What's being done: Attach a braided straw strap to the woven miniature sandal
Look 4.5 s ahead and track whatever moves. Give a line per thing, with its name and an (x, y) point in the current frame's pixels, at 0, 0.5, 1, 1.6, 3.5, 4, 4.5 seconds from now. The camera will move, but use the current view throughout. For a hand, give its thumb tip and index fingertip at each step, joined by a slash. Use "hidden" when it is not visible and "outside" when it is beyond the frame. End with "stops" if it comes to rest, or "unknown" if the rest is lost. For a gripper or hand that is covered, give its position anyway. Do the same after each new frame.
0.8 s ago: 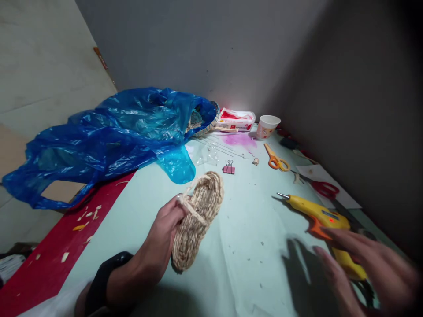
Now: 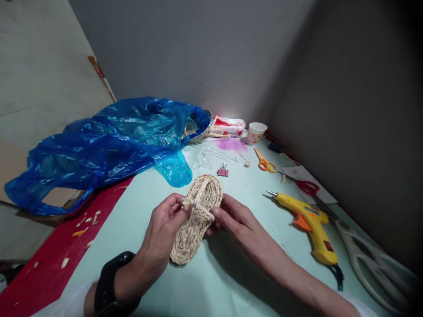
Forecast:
woven straw miniature sandal: (196, 219) (193, 220) (200, 212) (196, 220) (207, 215) stops
left hand: (199, 207)/(192, 207) (198, 200)/(194, 195) (201, 200)/(196, 198) (202, 210)/(192, 210) (161, 187)/(162, 191) unknown
right hand: (210, 206)/(204, 208) (212, 200)/(204, 205) (219, 196)/(212, 200) (216, 201)/(208, 203) (297, 233)/(278, 229) (219, 297)/(221, 236) (245, 294)/(237, 242)

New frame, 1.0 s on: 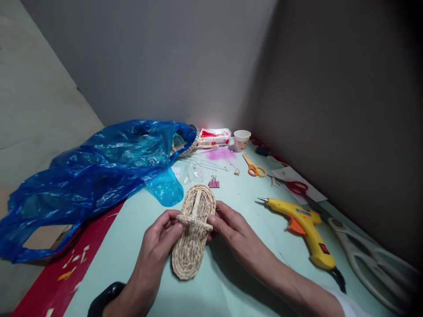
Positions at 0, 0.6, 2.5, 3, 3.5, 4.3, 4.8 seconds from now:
woven straw miniature sandal: (194, 232) (190, 240) (201, 233) (201, 233) (201, 233) (193, 214) (188, 188)
left hand: (189, 221)/(186, 218) (192, 230)/(183, 232) (146, 214)/(149, 217) unknown
right hand: (207, 213)/(202, 217) (205, 219)/(198, 222) (283, 244)/(266, 242) outside/(216, 254) outside/(233, 259) outside/(244, 290) (293, 290)/(265, 254)

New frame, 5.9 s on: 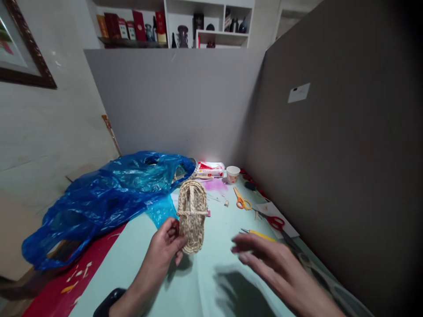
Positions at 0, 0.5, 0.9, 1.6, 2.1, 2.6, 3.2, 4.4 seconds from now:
woven straw miniature sandal: (192, 217) (199, 224) (197, 234) (193, 244) (191, 246) (191, 248) (198, 265) (197, 276)
left hand: (192, 231)/(183, 229) (195, 232)/(192, 229) (190, 237)/(190, 244) (192, 221)/(191, 214) (190, 216)/(183, 210) (185, 218)/(181, 209) (202, 236)/(195, 228) (209, 244)/(199, 231)
right hand: (243, 255)/(234, 248) (205, 232)/(200, 241) (204, 238)/(196, 243) (203, 248)/(203, 260) (202, 249)/(201, 265) (205, 258)/(197, 255) (208, 234)/(207, 241) (208, 245)/(208, 252)

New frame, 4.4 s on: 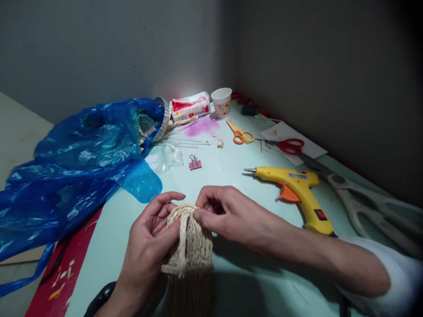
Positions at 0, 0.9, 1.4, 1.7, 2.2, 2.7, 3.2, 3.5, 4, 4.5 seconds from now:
woven straw miniature sandal: (189, 255) (191, 265) (190, 268) (194, 269) (199, 262) (193, 274) (195, 268) (196, 267) (188, 253) (149, 234)
left hand: (195, 213)/(182, 196) (196, 216)/(186, 198) (189, 213)/(183, 204) (193, 223)/(186, 203) (188, 209)/(190, 205) (188, 209)/(186, 200) (190, 207)/(193, 207) (193, 213)/(195, 203) (177, 209)/(189, 198) (135, 250)/(140, 223)
right hand: (196, 212)/(199, 219) (193, 218)/(196, 222) (190, 215)/(189, 218) (197, 224)/(196, 225) (199, 213)/(199, 217) (194, 225)/(194, 227) (196, 217)/(195, 221) (195, 218)/(196, 222) (192, 208)/(198, 210) (167, 199)/(168, 184)

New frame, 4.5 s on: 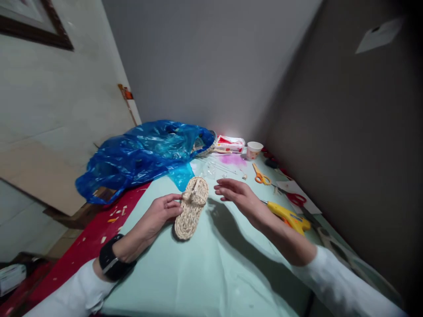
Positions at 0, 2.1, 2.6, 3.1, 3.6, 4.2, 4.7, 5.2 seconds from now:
woven straw miniature sandal: (191, 208) (179, 209) (179, 209) (175, 207) (206, 197) (225, 172) (226, 175) (227, 178)
left hand: (187, 209)/(186, 199) (157, 204)/(157, 215) (134, 216)/(150, 212) unknown

